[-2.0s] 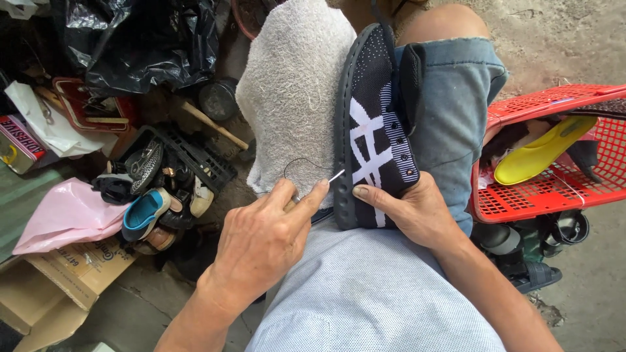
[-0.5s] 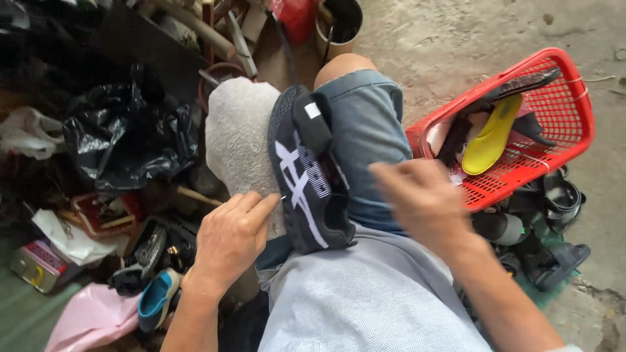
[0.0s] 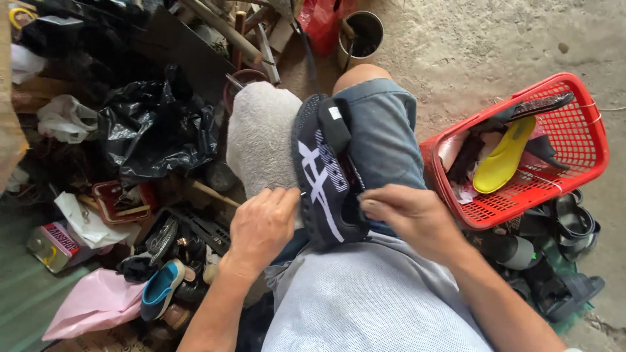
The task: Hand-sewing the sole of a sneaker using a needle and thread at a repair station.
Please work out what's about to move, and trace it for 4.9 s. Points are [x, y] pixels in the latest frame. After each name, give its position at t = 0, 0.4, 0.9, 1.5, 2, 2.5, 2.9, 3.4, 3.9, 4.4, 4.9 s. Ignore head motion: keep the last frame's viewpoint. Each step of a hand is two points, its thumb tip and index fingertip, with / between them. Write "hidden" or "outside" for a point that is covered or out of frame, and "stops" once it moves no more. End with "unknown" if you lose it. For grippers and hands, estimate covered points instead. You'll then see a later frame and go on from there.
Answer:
black sneaker with white stripes: [328, 174] [323, 173] [317, 166] [332, 167] [325, 157] stops
sewing awl needle: [300, 196] [302, 193] [290, 197] [279, 201] [262, 207] [265, 204] [267, 203] [270, 200] [308, 200] [307, 210] [307, 221]
thin black thread: hidden hidden hidden hidden hidden [268, 180] [269, 188] hidden hidden hidden [279, 207]
left hand: [290, 204]/[297, 201] [289, 204]/[298, 198] [298, 206]/[280, 204] [287, 219]/[253, 223] [281, 196]/[282, 190] [308, 205]/[306, 210] [295, 214]/[285, 241] [281, 190]/[281, 189] [302, 194]/[303, 190] [143, 281]/[148, 290] [241, 217]/[232, 200]
right hand: [370, 208]/[361, 205] [348, 204]/[339, 200] [343, 201]/[334, 195] [388, 205]/[383, 204] [369, 198]/[360, 191] [338, 205]/[357, 211] [342, 207]/[359, 214] [386, 202]/[406, 217] [406, 195]/[408, 169] [360, 199]/[367, 201] [410, 199]/[423, 213]

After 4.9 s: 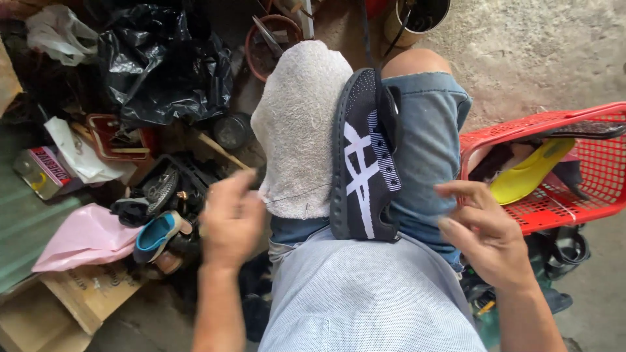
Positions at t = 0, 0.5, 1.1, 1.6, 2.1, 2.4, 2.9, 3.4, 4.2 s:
sewing awl needle: [330, 220] [327, 233] [334, 233] [328, 197] [329, 195] [331, 191] [326, 190] [321, 189] [327, 192]
thin black thread: [298, 194] hidden hidden [322, 188] [322, 188] hidden hidden hidden hidden
left hand: [256, 197]/[249, 176] [328, 211]/[336, 202] [327, 209]/[335, 201] [302, 224]/[318, 197] [300, 218]/[320, 198] [298, 214]/[324, 191] [318, 200]/[340, 185] [309, 194]/[315, 191] [315, 200]/[320, 195]
right hand: [447, 223]/[458, 241] [390, 208]/[380, 201] [402, 229]/[387, 223] [361, 220]/[368, 209] [356, 215]/[371, 232] [354, 212]/[376, 233] [354, 206]/[353, 207] [485, 187]/[486, 180] [432, 261]/[419, 263]

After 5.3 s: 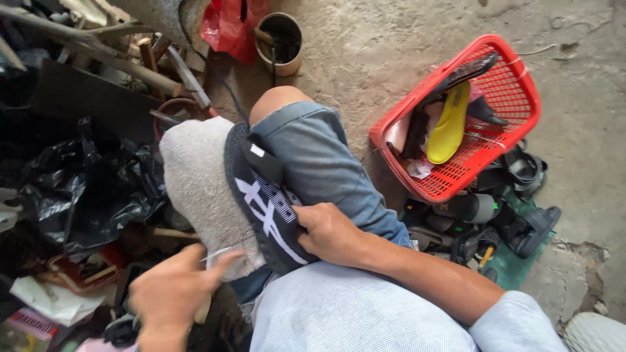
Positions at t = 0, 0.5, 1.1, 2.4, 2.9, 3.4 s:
black sneaker with white stripes: [266, 198] [276, 193] [277, 190] [275, 197] [273, 199] [275, 193]
sewing awl needle: [217, 254] hidden hidden hidden hidden [274, 294]
thin black thread: [243, 242] [245, 241] hidden [246, 257] [251, 248] [205, 269]
left hand: [240, 261]/[191, 281] [238, 257]/[224, 276] [255, 273]/[252, 284] [200, 334]/[198, 343] [147, 315]/[131, 308] [264, 270]/[262, 253]
right hand: [302, 232]/[296, 230] [364, 213]/[348, 206] [296, 248]/[329, 239] [317, 225]/[327, 228] [378, 198]/[374, 211] [318, 232]/[335, 233]

